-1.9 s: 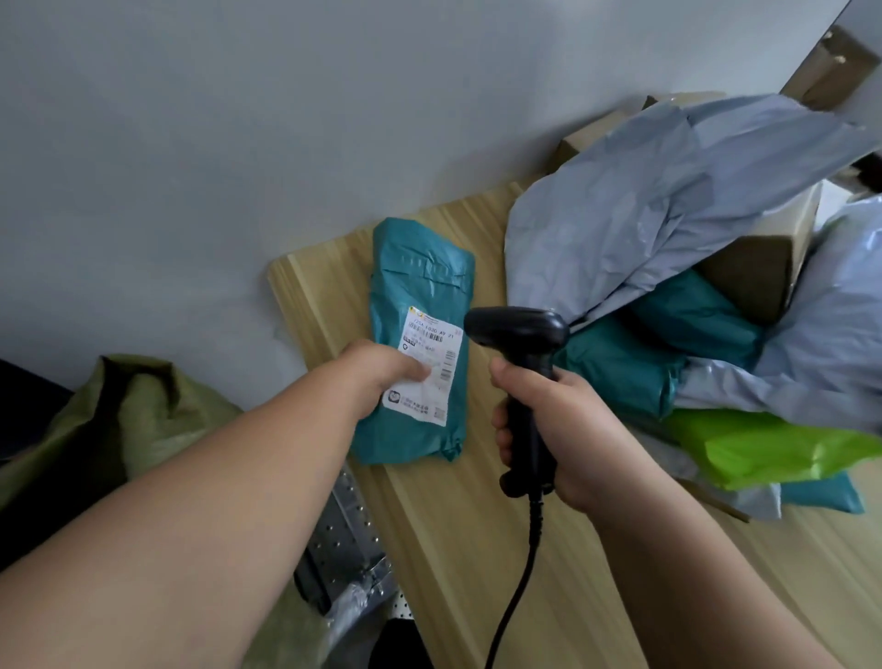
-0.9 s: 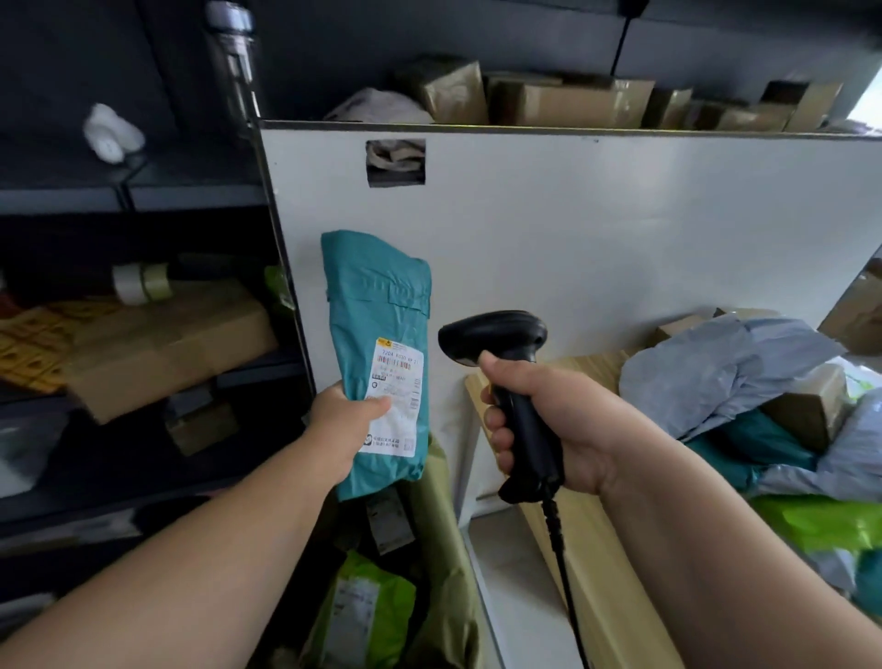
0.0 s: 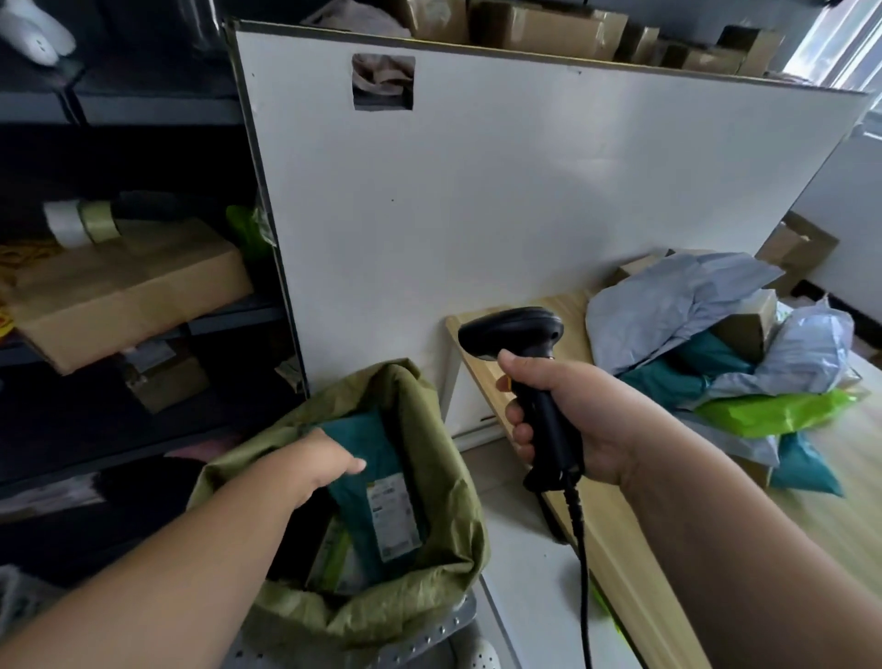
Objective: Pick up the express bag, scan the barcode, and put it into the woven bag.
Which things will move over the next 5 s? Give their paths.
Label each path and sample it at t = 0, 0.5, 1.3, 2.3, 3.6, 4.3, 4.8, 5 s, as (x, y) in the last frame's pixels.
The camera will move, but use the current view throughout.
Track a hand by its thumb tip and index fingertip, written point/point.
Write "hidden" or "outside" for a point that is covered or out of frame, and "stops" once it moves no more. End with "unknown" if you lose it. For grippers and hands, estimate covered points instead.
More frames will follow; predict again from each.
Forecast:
black handheld barcode scanner: (532, 379) (653, 385) (798, 354) (651, 359) (644, 411) (656, 433) (667, 442) (665, 436)
light grey express bag: (637, 314) (637, 314) (647, 298) (514, 367) (508, 452) (532, 453) (533, 452) (533, 446)
left hand: (365, 463)/(323, 436) (527, 361)/(500, 324) (703, 304)/(672, 283) (497, 360)/(493, 373) (538, 384)/(485, 362) (541, 390)/(537, 378) (539, 389)/(535, 379) (541, 381)/(538, 370)
right hand: (489, 359)/(495, 389) (619, 363)/(620, 386) (773, 336)/(767, 354) (626, 344)/(631, 362) (621, 393)/(619, 414) (632, 413)/(629, 435) (640, 416)/(642, 444) (638, 410)/(643, 438)

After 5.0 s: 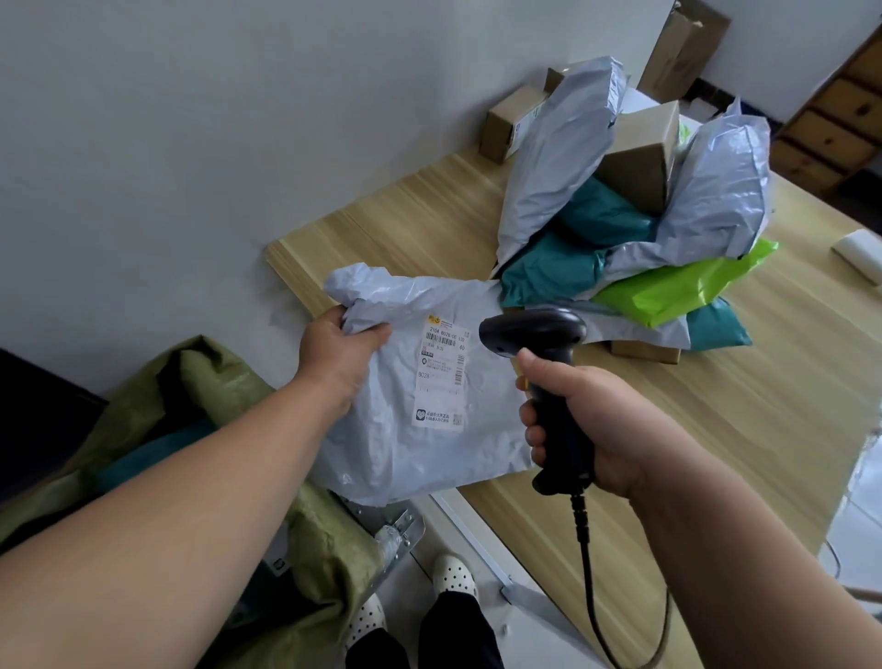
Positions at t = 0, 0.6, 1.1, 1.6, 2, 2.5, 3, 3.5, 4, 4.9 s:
black handheld barcode scanner: (549, 379) (344, 304) (182, 434) (288, 414) (584, 302) (794, 201) (716, 192) (555, 256) (508, 274) (568, 190)
light grey express bag: (420, 383) (170, 353) (106, 541) (209, 535) stops
light grey express bag: (561, 156) (561, 156) (561, 156) (561, 156) (561, 156) (544, 139) (463, 195) (412, 313) (423, 320) (360, 311)
left hand: (388, 323)/(378, 311) outside outside (148, 473)/(55, 434) (395, 278)/(327, 211) (650, 134)/(580, 79) (472, 133)/(464, 154) (344, 344)/(348, 346) (396, 276)/(367, 284) (344, 233)/(352, 213)
right hand: (509, 353)/(522, 387) (259, 288)/(307, 321) (93, 444)/(155, 458) (218, 418)/(262, 431) (523, 281)/(540, 317) (750, 168)/(739, 207) (684, 164)/(677, 198) (518, 235)/(527, 264) (471, 257)/(478, 283) (512, 180)/(528, 217)

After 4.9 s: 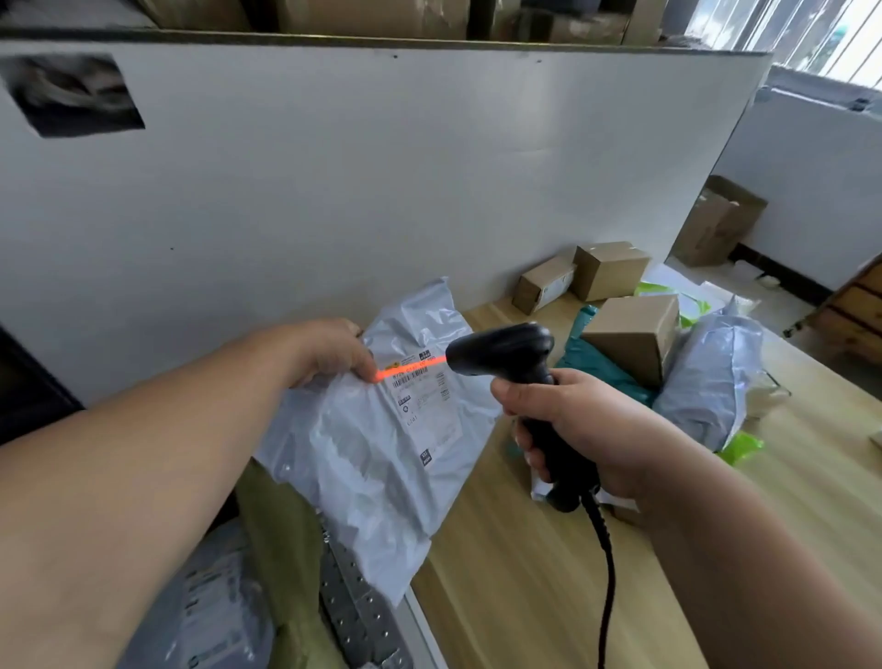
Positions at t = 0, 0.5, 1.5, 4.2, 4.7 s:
black handheld barcode scanner: (531, 397) (586, 417) (346, 594) (210, 610) (180, 629)
light grey express bag: (386, 428) (390, 440) (243, 505) (217, 606) (215, 624)
left hand: (371, 385)/(382, 369) (388, 394)/(392, 377) (128, 477)/(156, 445) (98, 623)/(91, 622) outside
right hand: (484, 389)/(503, 408) (533, 412)/(557, 434) (231, 590)/(316, 585) (160, 617)/(192, 631) (133, 635)/(161, 644)

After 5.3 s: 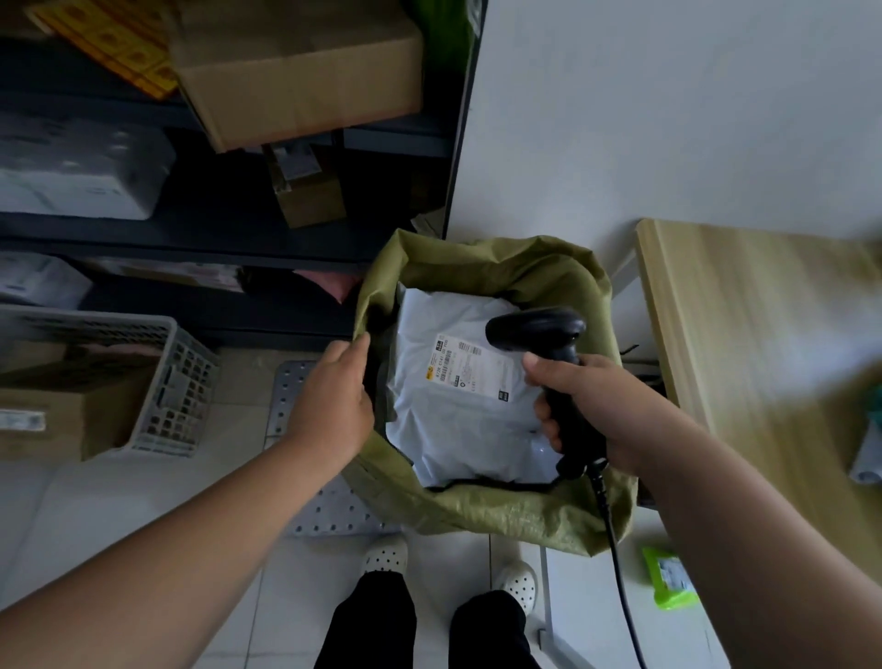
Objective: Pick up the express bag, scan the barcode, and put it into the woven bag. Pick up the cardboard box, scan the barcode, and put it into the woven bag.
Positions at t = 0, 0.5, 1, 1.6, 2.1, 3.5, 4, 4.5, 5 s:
black handheld barcode scanner: (555, 375) (667, 399) outside outside outside outside outside outside outside
cardboard box with red-marked label: outside outside outside outside outside outside (710, 177) (704, 190) (675, 187)
left hand: (354, 381)/(364, 321) (421, 378)/(393, 298) outside/(879, 289) outside outside outside (694, 237)/(643, 202) (682, 256)/(631, 215) (649, 256)/(599, 212)
right hand: (518, 358)/(526, 377) (624, 375)/(629, 400) outside outside outside outside outside outside outside

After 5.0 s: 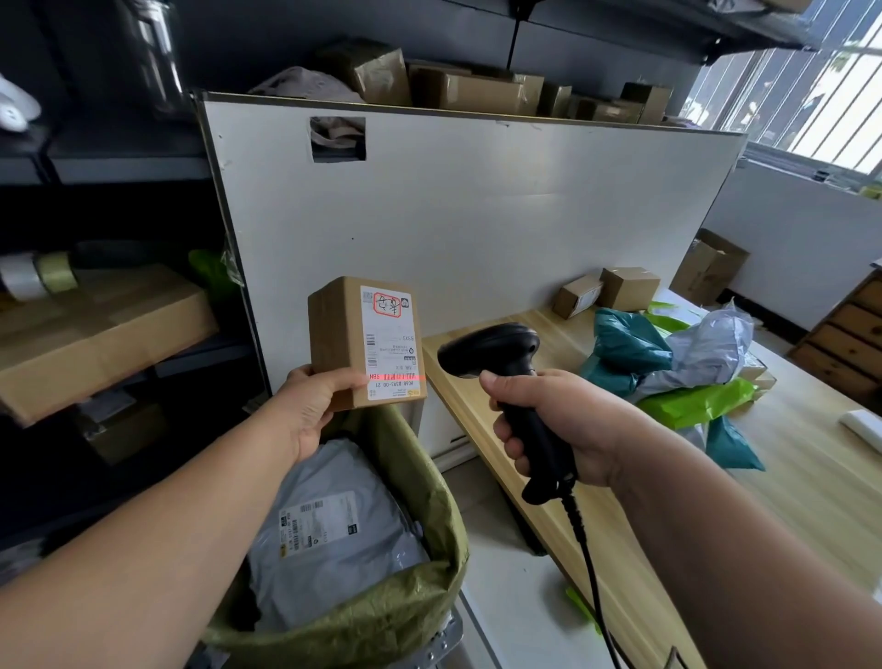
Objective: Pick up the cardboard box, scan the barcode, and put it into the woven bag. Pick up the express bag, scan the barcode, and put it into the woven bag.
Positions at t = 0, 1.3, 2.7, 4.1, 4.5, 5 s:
black handheld barcode scanner: (517, 393) (567, 429) (710, 349) (606, 411) (585, 351) (561, 320)
cardboard box with red-marked label: (367, 342) (332, 552) stops
teal express bag: (631, 339) (631, 339) (610, 305) (522, 399) (513, 342) (480, 320)
left hand: (368, 378)/(344, 363) (402, 429)/(357, 409) (576, 308)/(579, 304) (500, 416)/(496, 410) (477, 357)/(479, 350) (441, 340)/(444, 333)
right hand: (473, 381)/(487, 406) (530, 416)/(541, 431) (685, 335)/(693, 352) (582, 396)/(583, 410) (559, 335)/(564, 353) (530, 303)/(537, 327)

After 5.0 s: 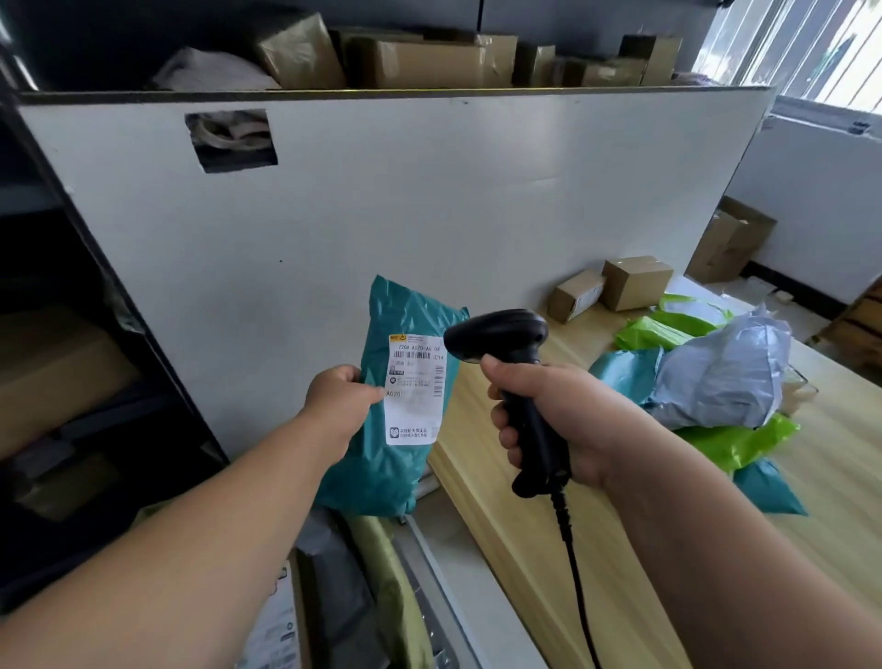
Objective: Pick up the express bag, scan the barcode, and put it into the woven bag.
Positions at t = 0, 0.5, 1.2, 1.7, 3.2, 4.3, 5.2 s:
black handheld barcode scanner: (520, 383) (438, 436) (527, 449) (743, 423) (629, 450) (602, 402) (484, 390)
teal express bag: (397, 397) (186, 536) (410, 463) stops
teal express bag: (627, 375) (627, 375) (627, 375) (627, 375) (627, 375) (488, 375) (333, 369)
left hand: (381, 392)/(383, 385) (232, 479)/(234, 473) (375, 462)/(328, 434) (628, 427)/(594, 363) (482, 425)/(422, 379) (503, 419)/(455, 388) (357, 396)/(294, 376)
right hand: (474, 362)/(488, 392) (393, 422)/(409, 444) (485, 433)/(495, 450) (705, 398)/(710, 419) (595, 425)/(601, 448) (567, 379)/(572, 403) (442, 365)/(451, 395)

